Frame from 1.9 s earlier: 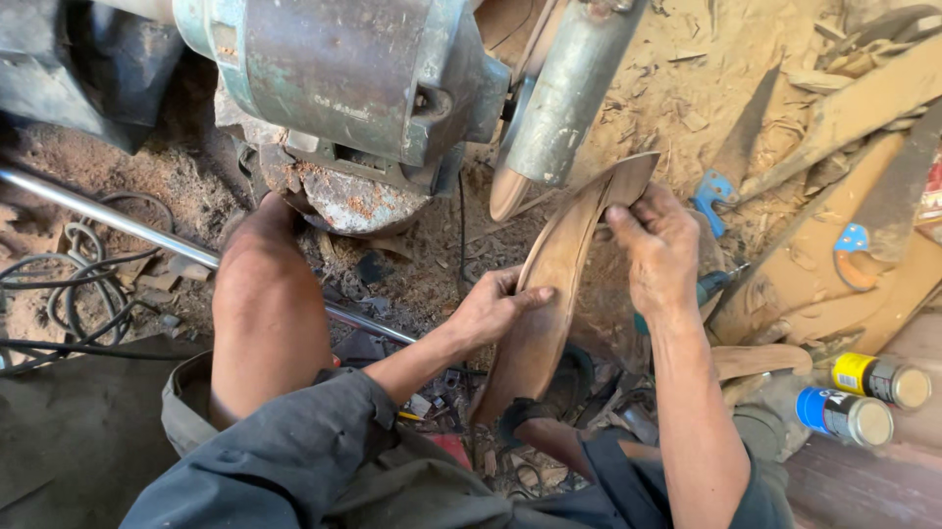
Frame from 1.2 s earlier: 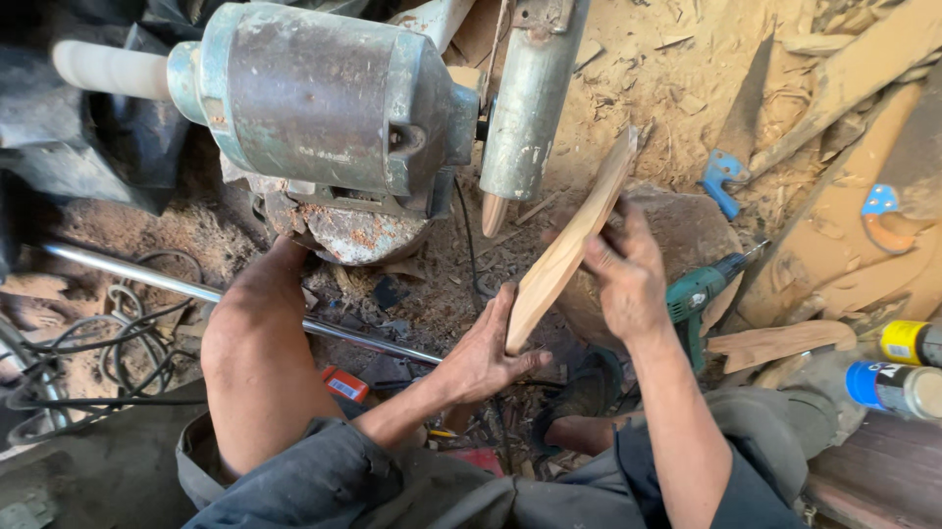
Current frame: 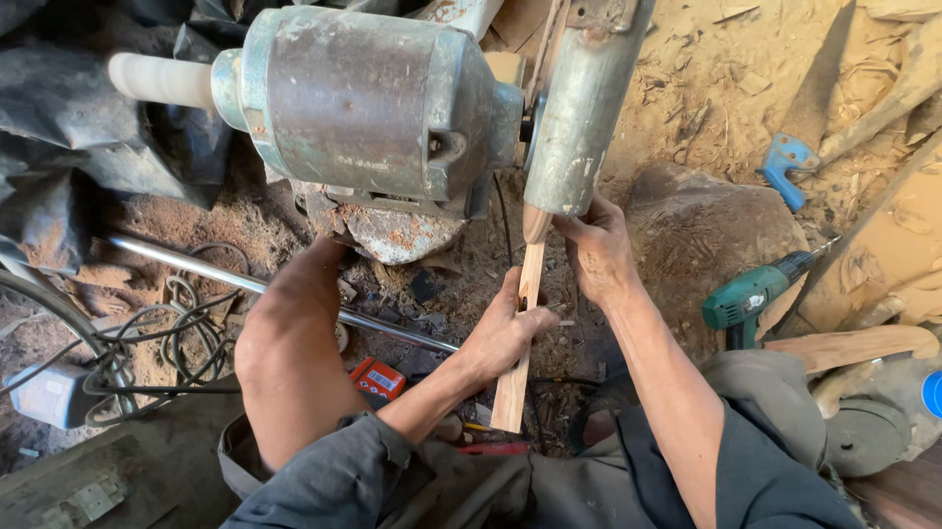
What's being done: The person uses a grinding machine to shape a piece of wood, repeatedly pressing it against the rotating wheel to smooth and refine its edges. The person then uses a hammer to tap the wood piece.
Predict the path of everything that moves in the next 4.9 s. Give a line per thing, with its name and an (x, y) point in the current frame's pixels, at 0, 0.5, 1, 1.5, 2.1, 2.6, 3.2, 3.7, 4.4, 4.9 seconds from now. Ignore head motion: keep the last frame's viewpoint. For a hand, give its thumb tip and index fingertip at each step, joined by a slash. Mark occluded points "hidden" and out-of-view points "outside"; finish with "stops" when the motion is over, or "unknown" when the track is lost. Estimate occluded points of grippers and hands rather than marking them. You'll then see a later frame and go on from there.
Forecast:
curved wooden knife sheath: (534, 257) (529, 277) (524, 305) (521, 325) (566, 286) (582, 259) (560, 229) (554, 220) (548, 228) (546, 241)
left hand: (551, 318)/(528, 268) (542, 343)/(533, 305) (535, 378)/(529, 329) (531, 410)/(518, 343) (553, 397)/(506, 310) (564, 343)/(528, 284) (574, 300)/(521, 254) (568, 271)/(548, 233) (562, 292)/(543, 251) (554, 321)/(523, 274)
right hand: (551, 214)/(550, 196) (544, 236)/(541, 210) (539, 269)/(538, 233) (536, 301)/(535, 261) (605, 301)/(596, 250) (606, 254)/(604, 203) (589, 194)/(579, 162) (579, 184)/(572, 168) (568, 208)/(563, 184) (565, 227)/(558, 198)

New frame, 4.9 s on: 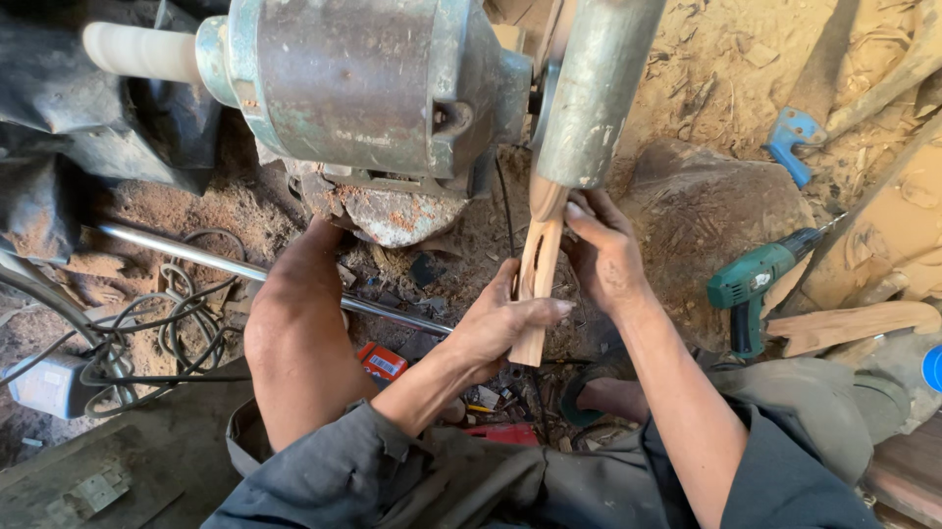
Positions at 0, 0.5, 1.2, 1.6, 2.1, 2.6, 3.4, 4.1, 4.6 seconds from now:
curved wooden knife sheath: (551, 223) (564, 208) (548, 228) (564, 217) (553, 222) (547, 227) (538, 231) (529, 251) (574, 234)
left hand: (561, 306)/(526, 259) (577, 269)/(552, 224) (559, 312)/(539, 264) (564, 306)/(535, 251) (556, 306)/(519, 254) (548, 316)/(520, 263) (535, 337)/(505, 283) (522, 364)/(493, 309) (515, 364)/(484, 290)
right hand: (571, 208)/(562, 179) (592, 180)/(585, 151) (564, 220)/(563, 180) (590, 190)/(586, 156) (577, 196)/(571, 173) (568, 201)/(567, 175) (555, 216)/(560, 176) (544, 247)/(551, 198) (590, 278)/(592, 208)

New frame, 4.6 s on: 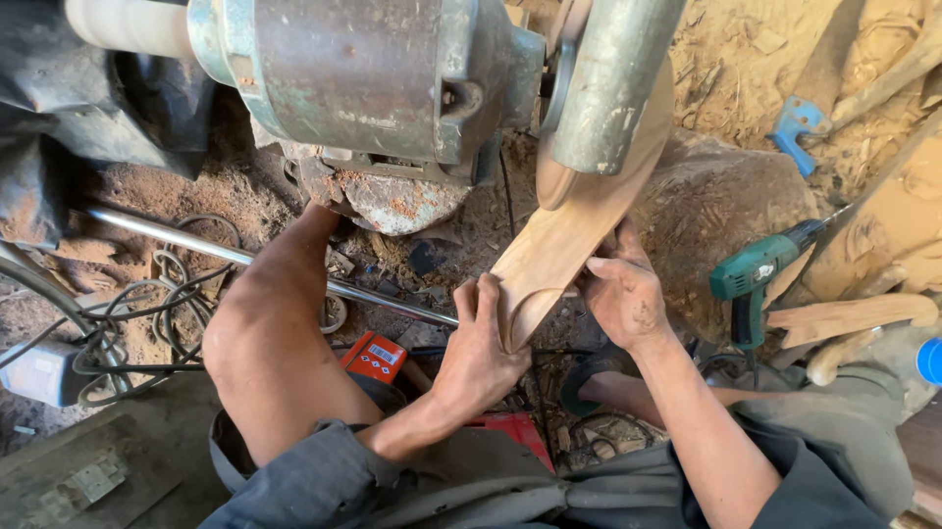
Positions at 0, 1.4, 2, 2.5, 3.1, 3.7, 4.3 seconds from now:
curved wooden knife sheath: (578, 220) (542, 217) (536, 232) (529, 252) (589, 221) (548, 215) (534, 244)
left hand: (519, 354)/(487, 279) (540, 317)/(504, 261) (527, 343)/(496, 284) (522, 365)/(503, 305) (521, 365)/(494, 293) (555, 283)/(518, 226) (538, 324)/(525, 279)
right hand: (595, 264)/(597, 193) (565, 197)/(564, 161) (554, 226)/(554, 179) (544, 253)/(554, 195) (617, 255)/(614, 189) (587, 167)/(592, 110) (555, 201)/(556, 165)

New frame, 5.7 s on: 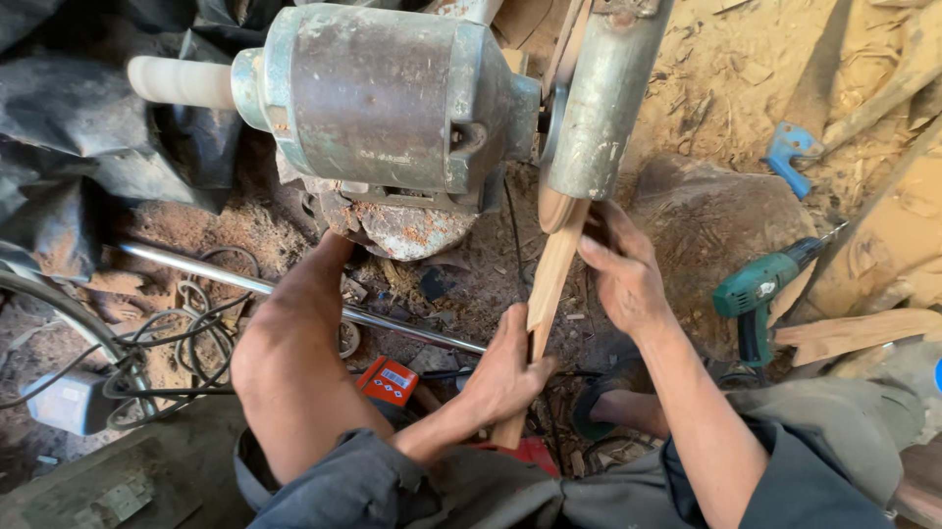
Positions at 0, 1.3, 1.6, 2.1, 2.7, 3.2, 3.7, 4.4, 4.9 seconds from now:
curved wooden knife sheath: (556, 262) (538, 287) (535, 302) (533, 300) (629, 247) (656, 227) (656, 210) (661, 218) (678, 199)
left hand: (550, 362)/(528, 321) (549, 381)/(537, 347) (548, 399)/(533, 355) (544, 396)/(535, 358) (575, 334)/(544, 279) (568, 318)/(564, 277) (563, 307)/(558, 273) (566, 314)/(561, 280) (586, 341)/(577, 310)
right hand: (582, 246)/(579, 190) (551, 260)/(545, 219) (547, 282)/(541, 242) (544, 278)/(539, 240) (655, 250)/(644, 223) (692, 221)/(686, 195) (667, 225)/(667, 196) (675, 237)/(671, 207) (661, 234)/(653, 203)

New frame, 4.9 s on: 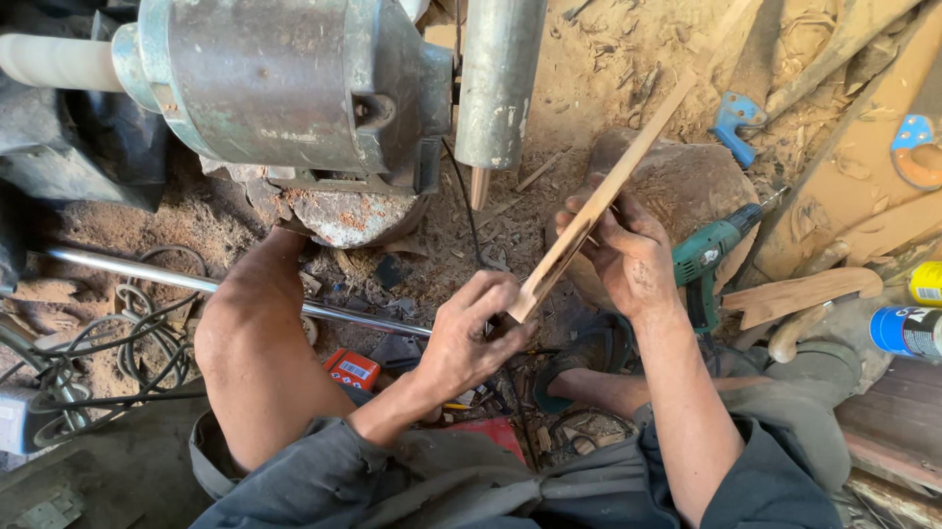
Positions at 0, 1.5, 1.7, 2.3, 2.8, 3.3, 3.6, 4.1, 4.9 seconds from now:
curved wooden knife sheath: (618, 179) (494, 217) (490, 217) (483, 243) (541, 213) (539, 218) (602, 214) (554, 247) (564, 121)
left hand: (531, 327)/(520, 295) (493, 275)/(491, 248) (491, 277)/(492, 249) (483, 325)/(464, 292) (495, 337)/(445, 263) (477, 302)/(455, 276) (477, 276)/(495, 282) (511, 291)/(528, 294) (526, 293)/(524, 271)
right hand: (605, 215)/(598, 184) (518, 172)/(511, 143) (515, 174)/(507, 152) (502, 225)/(501, 182) (562, 242)/(553, 205) (560, 241)/(549, 211) (537, 259)/(550, 235) (528, 289)/(538, 272) (585, 119)/(590, 85)

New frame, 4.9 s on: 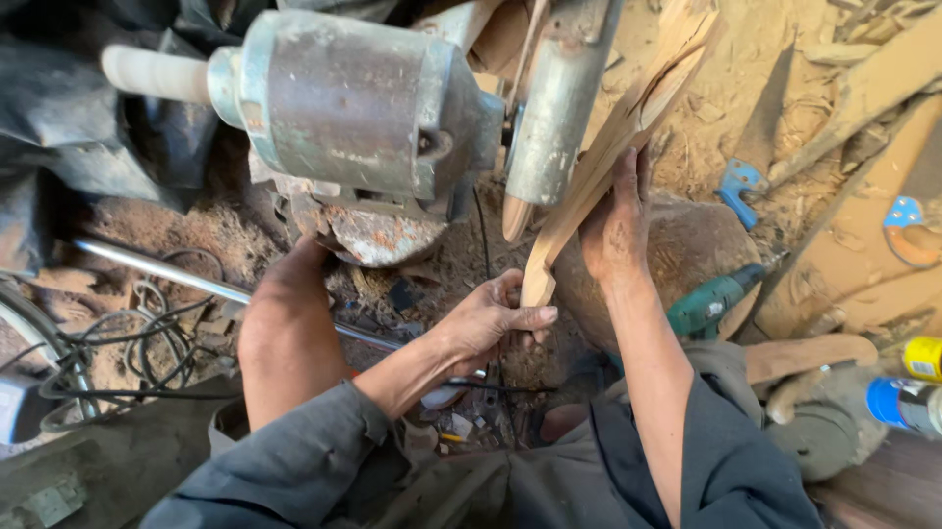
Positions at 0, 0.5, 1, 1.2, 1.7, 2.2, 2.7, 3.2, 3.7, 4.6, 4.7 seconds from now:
curved wooden knife sheath: (606, 154) (585, 120) (567, 130) (568, 131) (564, 132) (563, 136) (561, 140) (558, 146) (555, 155) (598, 114) (583, 120)
left hand: (557, 311)/(552, 290) (536, 266)/(531, 240) (538, 245)/(536, 233) (541, 244)/(535, 235) (538, 241)/(533, 232) (537, 247)/(529, 240) (534, 256)/(534, 238) (531, 260)/(530, 253) (524, 275)/(520, 271) (552, 267)/(545, 251) (547, 255)/(546, 243)
right hand: (627, 155)/(630, 124) (605, 113)/(616, 67) (593, 111)/(606, 62) (595, 106)/(608, 58) (590, 107)/(598, 61) (588, 112)/(598, 67) (578, 123)/(587, 79) (567, 137)/(573, 95) (560, 158)/(560, 124) (614, 128)/(612, 92) (597, 135)/(603, 90)

